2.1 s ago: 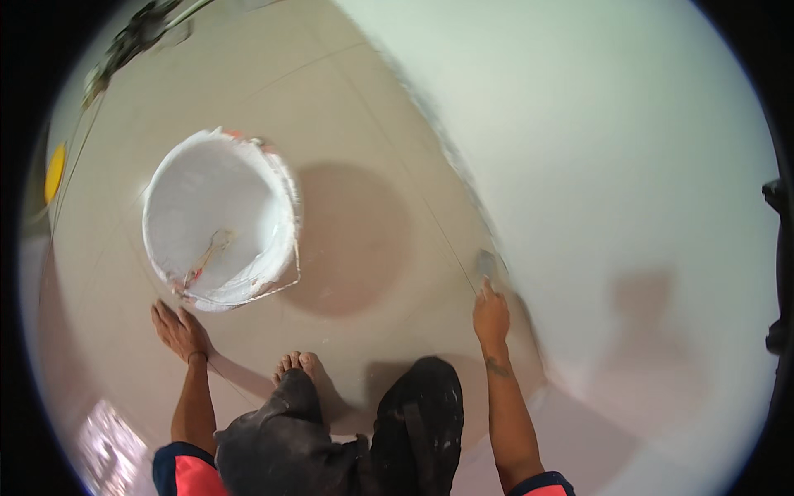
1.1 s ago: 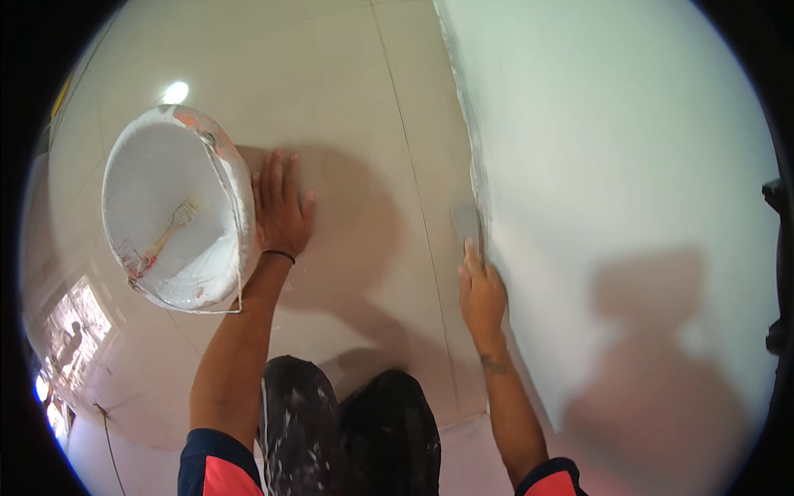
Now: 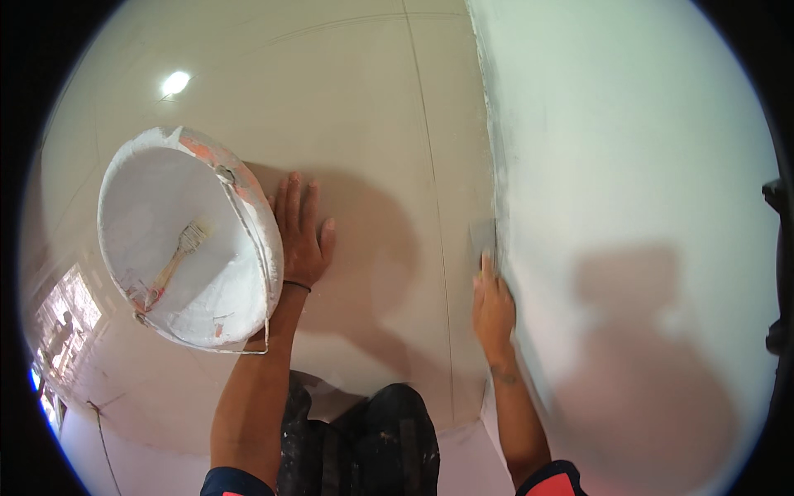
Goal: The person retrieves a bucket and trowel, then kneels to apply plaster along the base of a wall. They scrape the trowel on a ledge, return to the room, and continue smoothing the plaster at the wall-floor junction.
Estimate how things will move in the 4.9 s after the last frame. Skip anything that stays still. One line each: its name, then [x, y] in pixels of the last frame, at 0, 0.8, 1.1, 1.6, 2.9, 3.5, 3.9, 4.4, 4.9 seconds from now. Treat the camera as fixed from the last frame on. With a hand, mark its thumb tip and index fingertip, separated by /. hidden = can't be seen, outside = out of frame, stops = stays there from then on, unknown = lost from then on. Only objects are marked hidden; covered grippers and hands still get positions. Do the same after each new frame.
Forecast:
metal putty knife: [484, 243] [480, 199] [477, 135] [471, 114] [488, 177] [481, 123] [477, 118] [472, 59] [465, 24]
right hand: [472, 280]/[485, 253] [474, 229]/[484, 202] [474, 178]/[485, 152] [467, 154]/[477, 130] [496, 215]/[500, 184] [484, 165]/[491, 138] [479, 156]/[485, 125] [481, 106]/[485, 80] [468, 47]/[475, 35]

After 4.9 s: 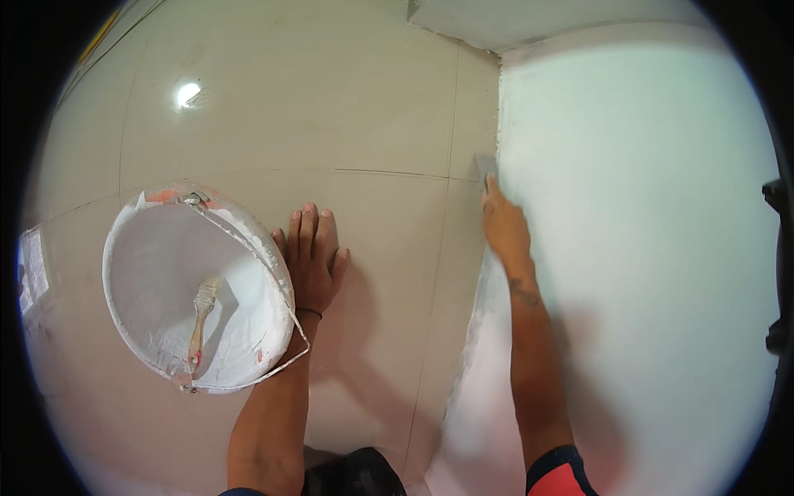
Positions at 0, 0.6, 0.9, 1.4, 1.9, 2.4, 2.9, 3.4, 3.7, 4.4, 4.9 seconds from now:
metal putty knife: [488, 170] [492, 99] [497, 56] [517, 48] [494, 89] [493, 66] [496, 69] [487, 73] [491, 73] [481, 61] [434, 50]
right hand: [485, 194]/[491, 179] [502, 125]/[510, 112] [523, 62]/[525, 64] [542, 54]/[542, 48] [502, 96]/[510, 97] [501, 99]/[504, 95] [507, 89]/[516, 83] [492, 88]/[504, 86] [503, 86]/[506, 91] [486, 80]/[485, 83] [442, 67]/[444, 72]

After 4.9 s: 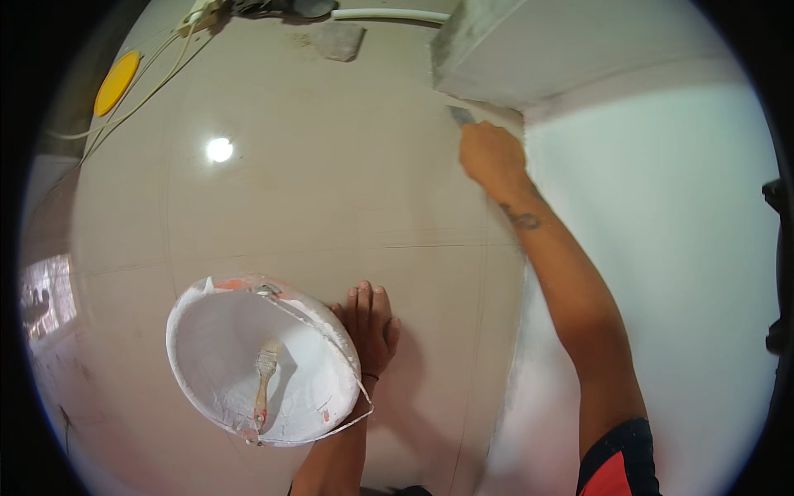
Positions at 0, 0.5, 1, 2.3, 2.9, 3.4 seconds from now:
metal putty knife: [463, 118] [457, 114] [447, 104] [478, 105] [469, 119] [464, 107]
right hand: [472, 135]/[473, 139] [473, 132]/[476, 137] [464, 134]/[465, 136] [500, 112]/[505, 105] [482, 128]/[485, 128] [479, 114]/[485, 116]

